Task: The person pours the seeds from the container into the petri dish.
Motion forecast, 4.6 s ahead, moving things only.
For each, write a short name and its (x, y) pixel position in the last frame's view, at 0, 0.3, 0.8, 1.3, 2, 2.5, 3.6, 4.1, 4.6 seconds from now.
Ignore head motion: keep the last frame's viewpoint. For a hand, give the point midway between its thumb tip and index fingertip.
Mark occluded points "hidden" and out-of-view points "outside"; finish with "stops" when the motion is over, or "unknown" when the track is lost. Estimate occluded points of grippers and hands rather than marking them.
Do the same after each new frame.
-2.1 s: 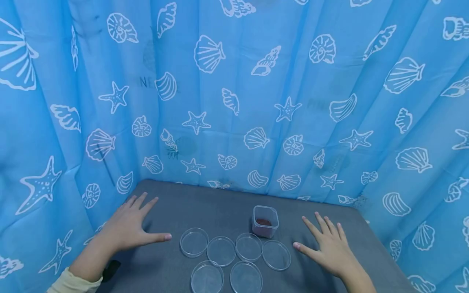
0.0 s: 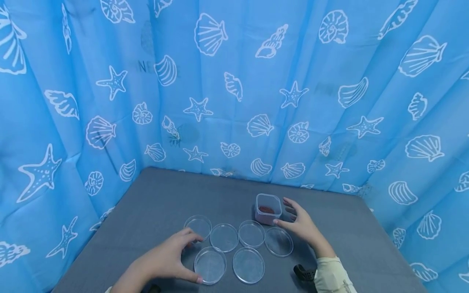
clear square seed container: (267, 209) (267, 209) (268, 209) (267, 209) (267, 206) (264, 205) (240, 230) (232, 237) (227, 240)
right hand: (284, 209) (280, 207) (278, 206) (278, 206) (278, 203) (274, 204) (246, 231) (237, 238) (231, 241)

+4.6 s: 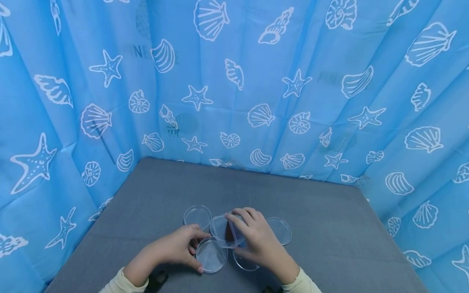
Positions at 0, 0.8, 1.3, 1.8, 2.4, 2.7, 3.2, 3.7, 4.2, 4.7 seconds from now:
clear square seed container: (229, 231) (224, 229) (223, 229) (223, 229) (228, 227) (237, 213) (274, 193) (277, 197) stops
right hand: (232, 232) (227, 234) (227, 233) (227, 233) (236, 227) (248, 212) (284, 191) (289, 195) (291, 197) (270, 234)

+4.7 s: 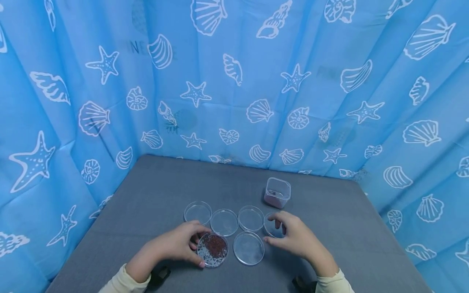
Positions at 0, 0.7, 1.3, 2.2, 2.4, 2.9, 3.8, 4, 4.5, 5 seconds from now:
clear petri dish lid: (248, 248) (248, 248) (248, 248) (250, 244) (251, 239) (252, 229) (231, 243) (226, 245) (217, 247) (214, 247)
right hand: (270, 230) (260, 252) (257, 251) (259, 238) (261, 235) (257, 226) (235, 245) (230, 250) (223, 254) (217, 253)

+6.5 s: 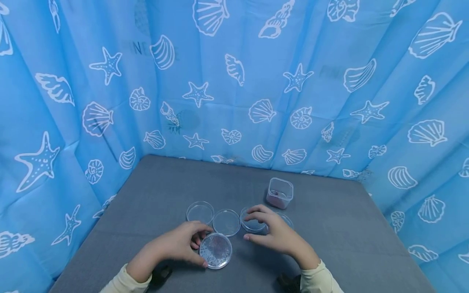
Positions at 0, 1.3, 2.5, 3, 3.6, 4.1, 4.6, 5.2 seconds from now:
clear square seed container: (279, 193) (280, 193) (280, 193) (280, 192) (277, 195) (271, 198) (266, 200) (264, 202)
left hand: (216, 246) (254, 223) (263, 215) (260, 216) stops
right hand: (248, 229) (291, 189) (290, 190) (289, 189) (283, 193) (275, 197) (269, 200) (266, 203)

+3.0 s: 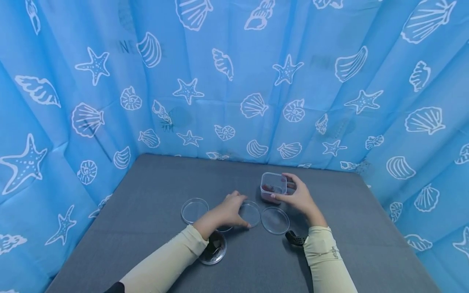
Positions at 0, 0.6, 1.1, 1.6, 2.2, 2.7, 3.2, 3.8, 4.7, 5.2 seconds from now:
clear square seed container: (273, 187) (270, 190) (264, 193) (259, 195) (256, 197) stops
right hand: (283, 184) (277, 188) (268, 192) (262, 196) (259, 198) stops

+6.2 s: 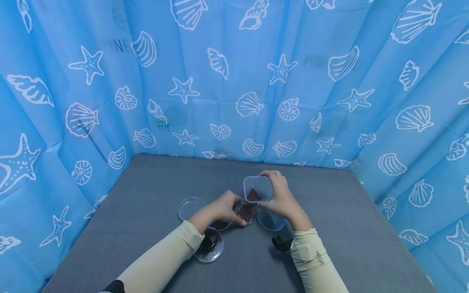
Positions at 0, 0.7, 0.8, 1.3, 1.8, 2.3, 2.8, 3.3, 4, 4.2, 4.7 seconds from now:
clear square seed container: (258, 190) (272, 187) stops
clear petri dish lid: (271, 217) (271, 217) (271, 217) (271, 217) (270, 219) (268, 219) (272, 216) (271, 186) (274, 179) (258, 191) (248, 210)
right hand: (264, 189) (284, 183) (285, 185) (282, 219) (279, 221) (279, 218) (282, 214) (282, 184) (277, 178) (262, 193) (253, 214)

